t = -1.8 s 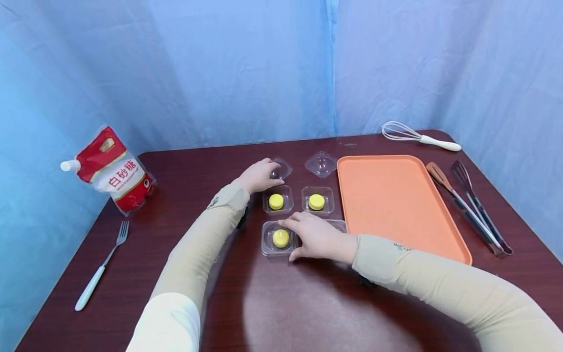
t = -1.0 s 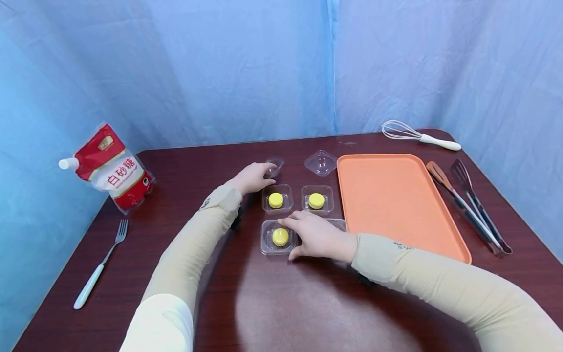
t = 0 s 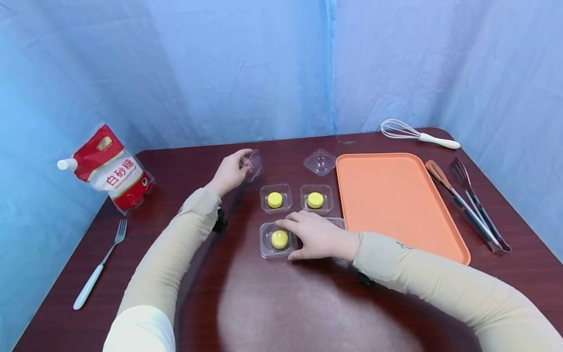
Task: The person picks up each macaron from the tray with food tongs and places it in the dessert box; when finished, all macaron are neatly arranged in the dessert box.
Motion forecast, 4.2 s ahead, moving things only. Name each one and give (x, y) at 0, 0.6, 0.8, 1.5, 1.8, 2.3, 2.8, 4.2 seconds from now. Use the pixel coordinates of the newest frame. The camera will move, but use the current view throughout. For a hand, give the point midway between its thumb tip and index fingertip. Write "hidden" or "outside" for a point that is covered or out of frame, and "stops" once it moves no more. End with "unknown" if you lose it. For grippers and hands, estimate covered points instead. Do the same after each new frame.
clear plastic dessert box lid: (252, 165) (258, 162) (263, 161) (278, 168) (283, 171) (282, 176) (278, 191) (279, 196)
left hand: (256, 158) (253, 152) (257, 154) (269, 161) (274, 164) (277, 174) (271, 186) (277, 194)
right hand: (287, 239) (286, 240) (286, 234) (296, 180) (294, 176) (295, 180) (287, 193) (289, 199)

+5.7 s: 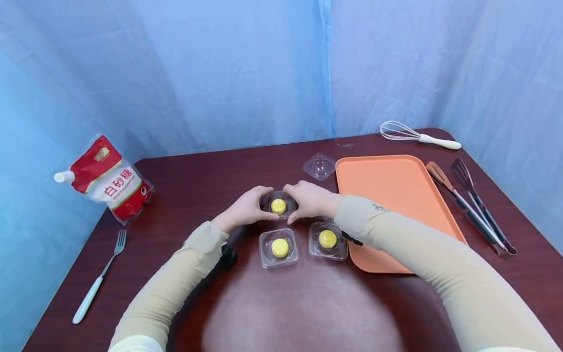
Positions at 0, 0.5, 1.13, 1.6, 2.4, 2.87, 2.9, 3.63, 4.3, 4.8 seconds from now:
clear plastic dessert box lid: (319, 166) (319, 166) (319, 167) (319, 167) (319, 167) (318, 168) (318, 168) (320, 161) (309, 174) (306, 181)
left hand: (281, 202) (282, 203) (282, 203) (282, 204) (282, 203) (280, 204) (280, 204) (280, 197) (297, 189) (306, 191)
right hand: (289, 208) (301, 185) (325, 171) (323, 175) (321, 176) (323, 175) (323, 174) (327, 157) (322, 164) (320, 170)

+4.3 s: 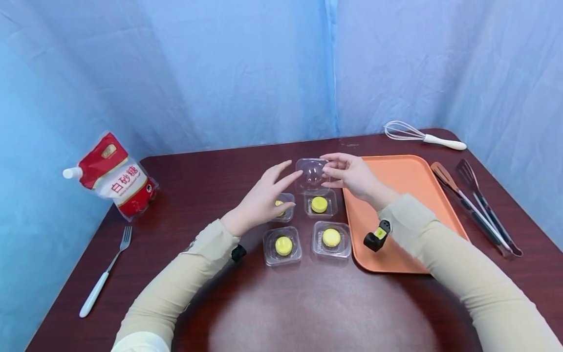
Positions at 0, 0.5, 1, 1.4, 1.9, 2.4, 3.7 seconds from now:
clear plastic dessert box lid: (313, 173) (310, 180) (310, 187) (313, 186) (320, 186) (320, 197) (320, 202)
left hand: (301, 188) (310, 190) (312, 193) (311, 190) (317, 186) (320, 196) (320, 203)
right hand: (326, 164) (324, 169) (324, 174) (328, 178) (332, 188) (332, 197) (331, 205)

